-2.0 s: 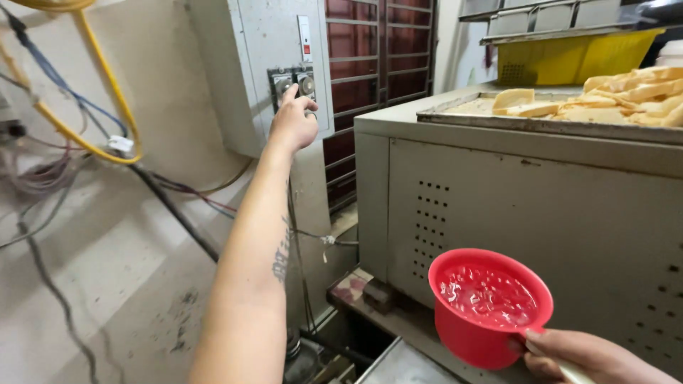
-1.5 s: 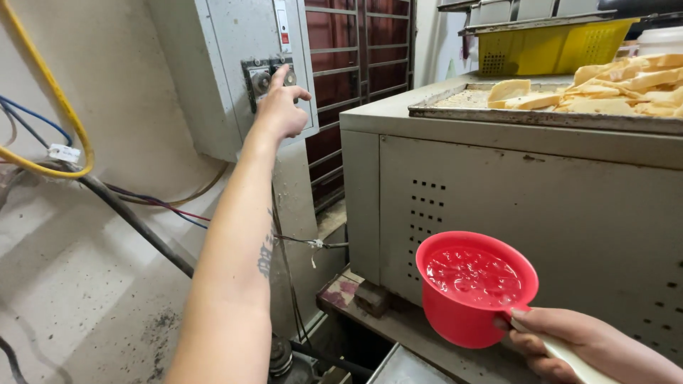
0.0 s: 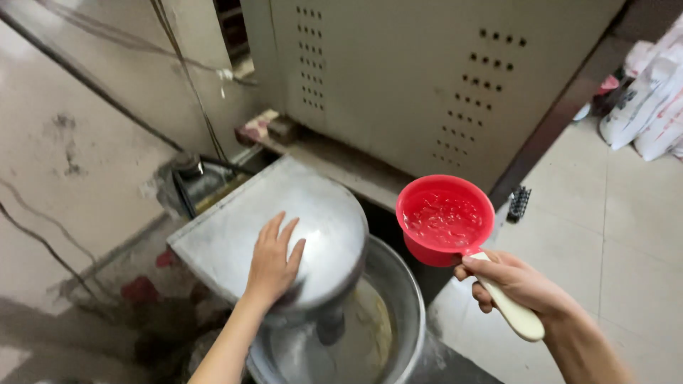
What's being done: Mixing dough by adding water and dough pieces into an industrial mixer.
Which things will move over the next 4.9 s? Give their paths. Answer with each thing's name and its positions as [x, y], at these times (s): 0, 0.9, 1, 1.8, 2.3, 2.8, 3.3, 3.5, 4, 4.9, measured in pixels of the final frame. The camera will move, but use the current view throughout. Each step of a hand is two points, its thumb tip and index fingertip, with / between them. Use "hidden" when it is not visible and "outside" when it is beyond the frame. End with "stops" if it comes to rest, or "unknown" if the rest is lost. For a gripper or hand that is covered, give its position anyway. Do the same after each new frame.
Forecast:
red plastic scoop with cream handle: [446, 222] [456, 289] [460, 289] [464, 296] [462, 297] [453, 298] [449, 303] [450, 304] [455, 307] [469, 308]
left hand: [302, 243]/[295, 221] [323, 250]/[300, 229] [322, 249]/[299, 228] [325, 250]/[301, 228] [327, 250]/[302, 229] [324, 249]/[304, 228] stops
right hand: [468, 260]/[462, 270] [479, 319]/[485, 330] [482, 321]/[491, 332] [486, 323]/[493, 334] [486, 325]/[496, 337] [474, 326]/[482, 338] [470, 332]/[476, 342] [472, 334]/[480, 345] [477, 340]/[486, 351] [495, 344]/[505, 360]

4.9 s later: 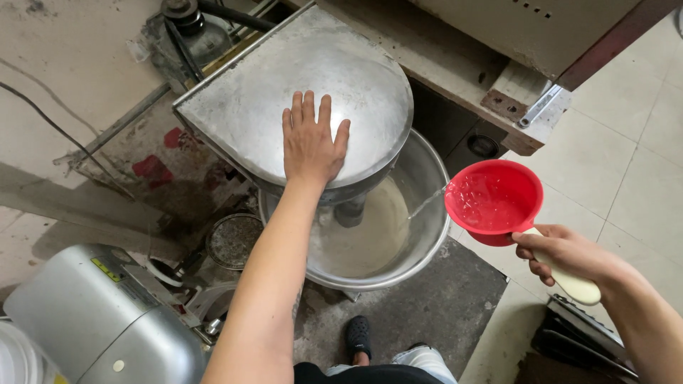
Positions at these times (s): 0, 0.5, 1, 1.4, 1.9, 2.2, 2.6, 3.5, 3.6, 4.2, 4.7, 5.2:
red plastic scoop with cream handle: [495, 203] [490, 202] [500, 207] [487, 190] [468, 172] [465, 169] [469, 160] [476, 144] [476, 145] [486, 145] [485, 135] [481, 134]
right hand: [516, 239]/[523, 254] [516, 240]/[523, 254] [528, 246]/[533, 262] [512, 227]/[514, 240] [491, 206]/[492, 219] [487, 203]/[489, 215] [488, 197]/[494, 209] [497, 183]/[496, 193] [497, 185]/[498, 196] [505, 189]/[510, 202] [504, 180]/[506, 192] [502, 182]/[506, 194]

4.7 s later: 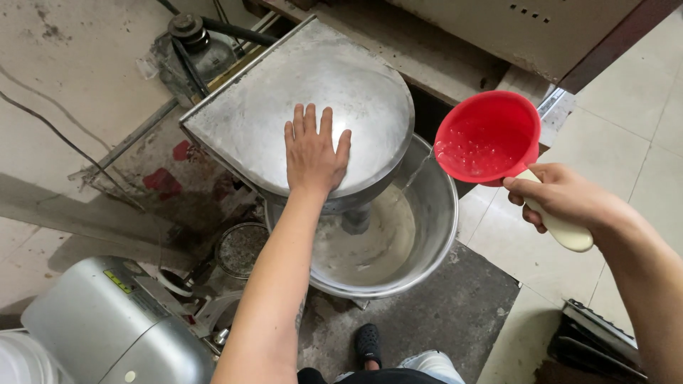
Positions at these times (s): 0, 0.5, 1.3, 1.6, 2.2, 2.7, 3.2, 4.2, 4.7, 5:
red plastic scoop with cream handle: [488, 140] [484, 139] [517, 155] [536, 164] [543, 189] [523, 196] [493, 173] [530, 159] [555, 172] [555, 180]
right hand: [509, 184]/[511, 196] [508, 186]/[512, 198] [541, 201]/[548, 219] [559, 212]/[564, 229] [571, 243]/[577, 261] [554, 253]/[559, 270] [522, 225]/[529, 240] [556, 208]/[561, 222] [587, 226]/[583, 237] [589, 235]/[587, 247]

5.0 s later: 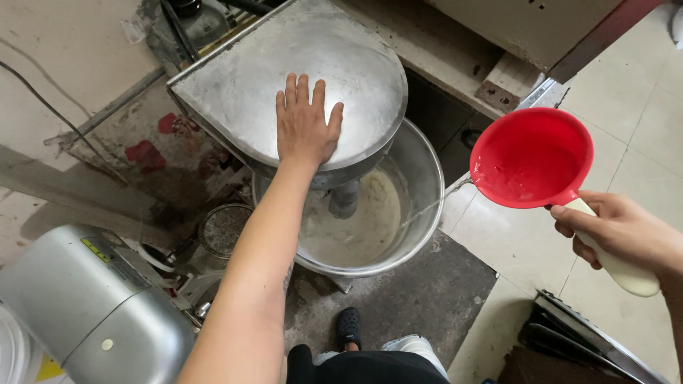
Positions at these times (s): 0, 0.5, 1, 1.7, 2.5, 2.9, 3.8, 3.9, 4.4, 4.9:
red plastic scoop with cream handle: [531, 160] [520, 173] [510, 164] [503, 133] [505, 122] [496, 108] [498, 124] [502, 127] [511, 120] [508, 132]
right hand: [558, 213]/[555, 224] [548, 229]/[550, 243] [536, 220]/[537, 234] [524, 186]/[528, 202] [524, 176]/[528, 191] [513, 161]/[521, 181] [521, 181]/[528, 196] [523, 183]/[530, 198] [529, 178]/[535, 191] [529, 190]/[535, 205]

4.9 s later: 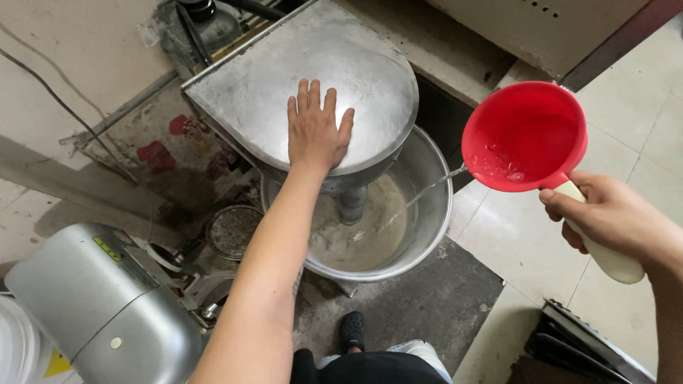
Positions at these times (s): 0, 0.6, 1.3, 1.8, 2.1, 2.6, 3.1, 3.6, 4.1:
red plastic scoop with cream handle: [525, 140] [535, 142] [521, 130] [515, 119] [512, 114] [516, 107] [538, 112] [554, 128] [550, 124]
right hand: [548, 199]/[554, 214] [559, 202]/[564, 214] [543, 189]/[550, 198] [536, 180]/[544, 191] [531, 174]/[537, 182] [533, 167]/[542, 179] [552, 174]/[558, 180] [570, 190]/[578, 205] [565, 188]/[571, 193]

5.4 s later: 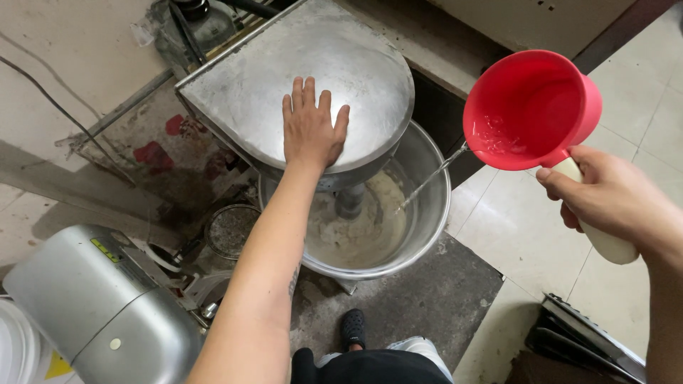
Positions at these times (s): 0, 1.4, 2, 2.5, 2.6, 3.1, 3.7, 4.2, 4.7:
red plastic scoop with cream handle: [531, 113] [535, 108] [525, 109] [518, 109] [519, 109] [528, 98] outside outside outside
left hand: [345, 108]/[325, 100] [347, 108]/[327, 100] [348, 108]/[327, 101] [350, 107]/[329, 101] [349, 107]/[328, 101] [352, 106]/[330, 96] [418, 139]/[419, 113] outside outside
right hand: [544, 176]/[551, 176] [548, 173]/[557, 175] [539, 174]/[549, 177] [533, 174]/[537, 174] [533, 173]/[540, 174] [533, 163]/[533, 171] outside outside outside

